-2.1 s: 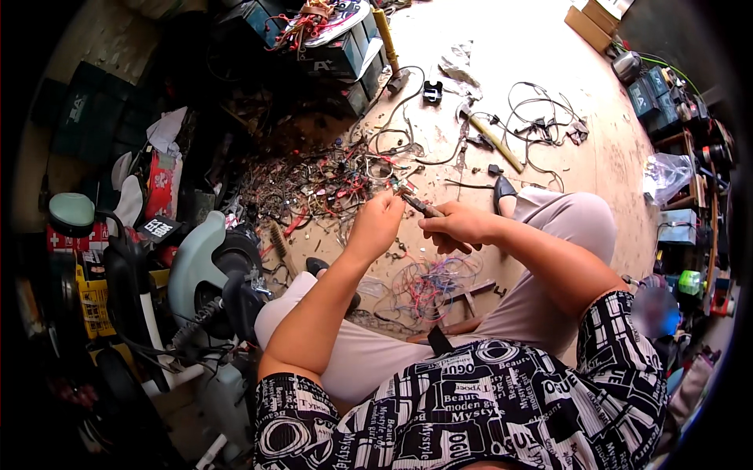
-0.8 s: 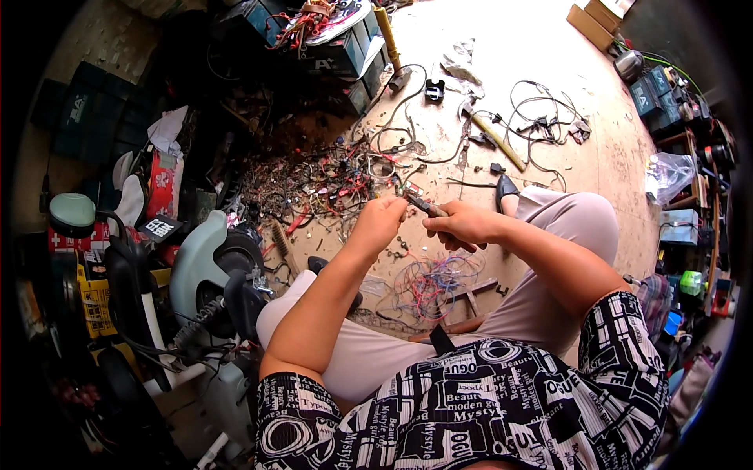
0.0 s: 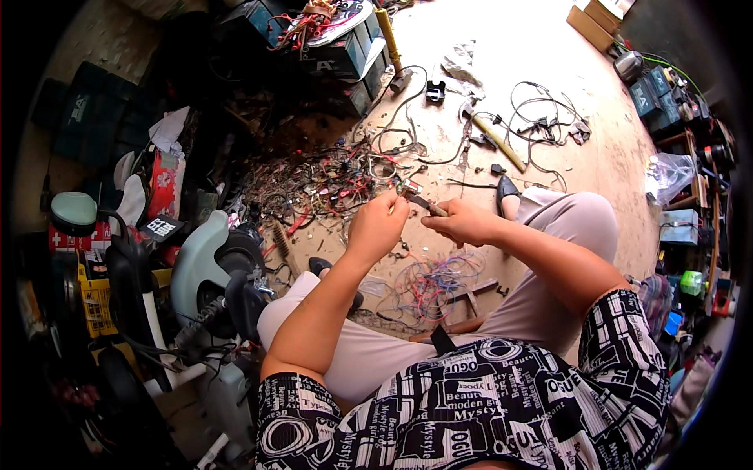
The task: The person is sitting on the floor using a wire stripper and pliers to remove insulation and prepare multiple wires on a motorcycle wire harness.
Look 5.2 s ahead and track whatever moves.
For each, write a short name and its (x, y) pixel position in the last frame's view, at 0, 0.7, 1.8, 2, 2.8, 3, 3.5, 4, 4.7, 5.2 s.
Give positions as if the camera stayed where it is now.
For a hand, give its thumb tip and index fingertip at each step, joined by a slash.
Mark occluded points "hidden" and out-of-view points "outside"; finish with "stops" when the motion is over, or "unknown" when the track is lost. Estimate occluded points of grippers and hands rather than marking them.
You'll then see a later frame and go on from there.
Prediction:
left hand: (402, 201)/(396, 213) (404, 205)/(401, 216) (409, 213)/(400, 220) (407, 214)/(397, 220) (404, 203)/(397, 207) (403, 207)/(399, 209) (403, 213)/(403, 211) (396, 202)/(397, 208) (384, 190)/(398, 181) (383, 189)/(398, 183)
right hand: (424, 222)/(442, 233) (423, 222)/(437, 233) (428, 228)/(443, 232) (429, 225)/(445, 228) (423, 217)/(437, 232) (423, 216)/(438, 232) (425, 216)/(452, 236) (428, 208)/(454, 219) (426, 215)/(430, 242) (427, 209)/(434, 242)

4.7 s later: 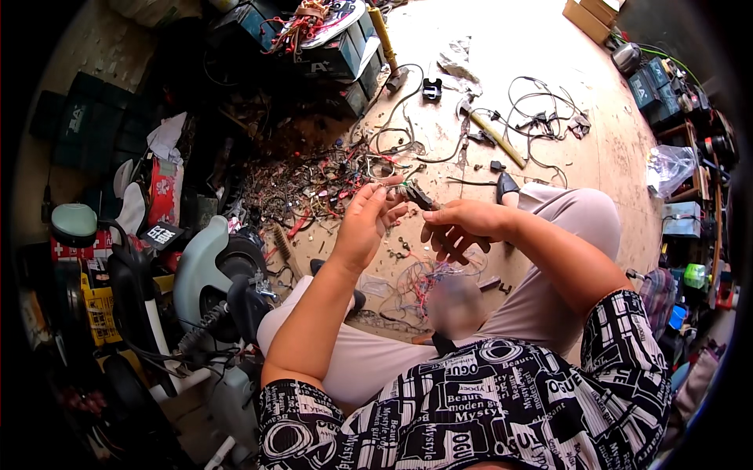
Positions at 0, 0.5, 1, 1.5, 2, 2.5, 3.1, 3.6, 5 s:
rusty pliers: (432, 210) (432, 209) (436, 205) (444, 197) (445, 193) (483, 155) (492, 145) (502, 159) (451, 183)
small green connector: (407, 186) (406, 185) (408, 185) (416, 175) (418, 172) (450, 147) (437, 144) stops
short thin wire bundle: (393, 189) (391, 189) (396, 187) (405, 176) (407, 173) (433, 150) hidden hidden hidden
black cable with plug: hidden hidden hidden hidden hidden hidden (366, 241) (366, 241) (367, 192)
left hand: (382, 190)/(397, 182) (382, 190)/(396, 183) (389, 186)/(402, 179) (394, 174)/(406, 171) (396, 171)/(411, 167) (424, 144)/(438, 145) (430, 241)/(426, 229) (414, 266)/(409, 260) (370, 180)/(376, 175)
right hand: (426, 214)/(430, 242) (427, 209)/(434, 242) (430, 207)/(444, 235) (439, 201)/(449, 230) (440, 194)/(458, 222) (471, 152)/(481, 180) (486, 130)/(472, 157) (500, 147)/(478, 171) (446, 200)/(449, 198)

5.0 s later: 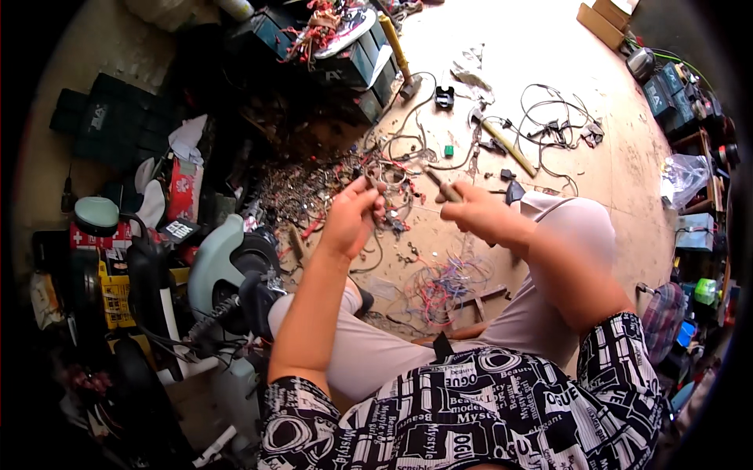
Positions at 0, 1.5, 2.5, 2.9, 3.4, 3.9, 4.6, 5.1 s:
rusty pliers: (449, 193) (427, 202) (450, 196) (459, 173) (450, 159) (449, 140) (435, 152) (450, 129)
black cable with plug: (372, 200) (386, 194) (415, 175) (426, 164) (417, 144) (424, 159) (424, 177) (421, 145)
left hand: (373, 188)/(379, 183) (389, 190)/(398, 182) (410, 185)/(411, 184) (421, 169)/(422, 170) (411, 153)/(418, 152) (440, 158)/(449, 163) (459, 175)/(448, 172) (414, 144)/(426, 142)
right hand: (443, 209)/(448, 207) (424, 214)/(428, 221) (441, 204)/(453, 204) (460, 181)/(468, 182) (447, 165)/(458, 163) (434, 145)/(440, 167) (425, 163)/(429, 167) (436, 137)/(438, 150)

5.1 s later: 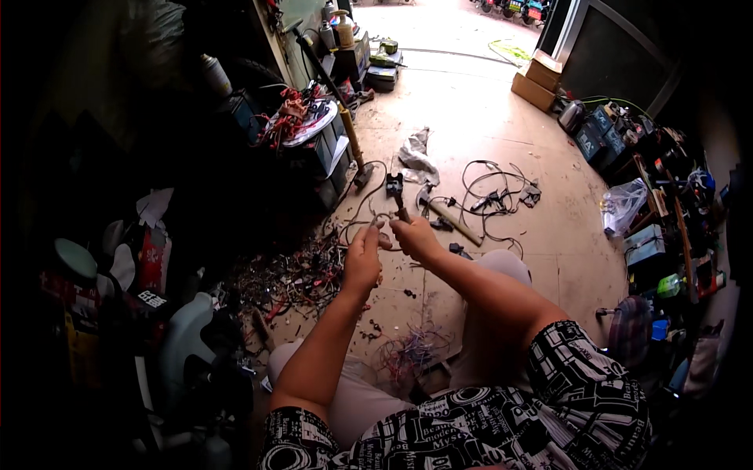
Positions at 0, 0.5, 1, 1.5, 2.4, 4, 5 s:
rusty pliers: (402, 213) (423, 191) (382, 246) (395, 213) (386, 242) (388, 242) (422, 209)
black cable with plug: (379, 229) (373, 232) (368, 253) (376, 232) (354, 236) stops
left hand: (374, 228)/(383, 226) (365, 231)/(377, 226) (375, 249)/(382, 254) (371, 241)/(375, 233) (360, 235)/(356, 220) (365, 237)/(360, 220) (356, 226)/(361, 225)
right hand: (391, 221)/(393, 232) (407, 199)/(400, 202) (381, 246)/(381, 239) (379, 223)/(387, 232) (381, 251)/(392, 250) (382, 248)/(396, 247) (413, 215)/(413, 221)

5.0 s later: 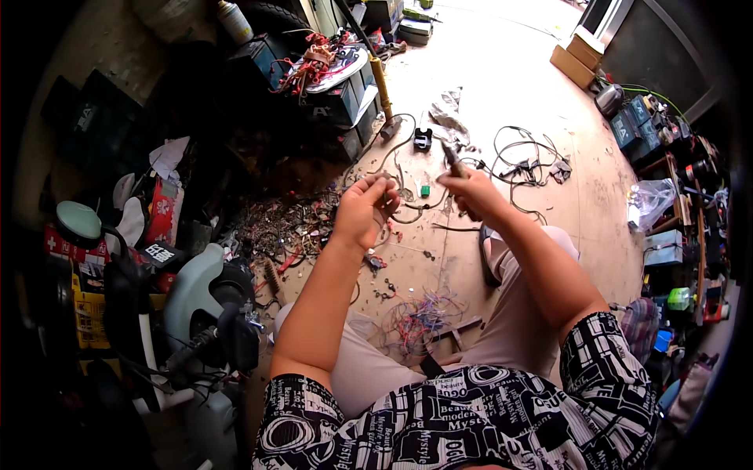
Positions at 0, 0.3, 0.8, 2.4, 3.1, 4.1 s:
rusty pliers: (458, 172) (439, 195) (435, 183) (436, 218) (432, 220) (424, 220)
black cable with plug: (386, 188) (379, 186) (408, 192) (389, 198) (395, 195) (396, 205)
left hand: (386, 182)/(391, 181) (371, 175)/(377, 175) (402, 195)/(409, 188) (392, 211)/(388, 190) (395, 218)/(396, 195) (395, 218)/(395, 201)
right hand: (448, 177)/(447, 183) (434, 211)/(428, 209) (419, 192)/(423, 199) (437, 228)/(442, 221) (435, 227)/(438, 217) (428, 232)/(430, 223)

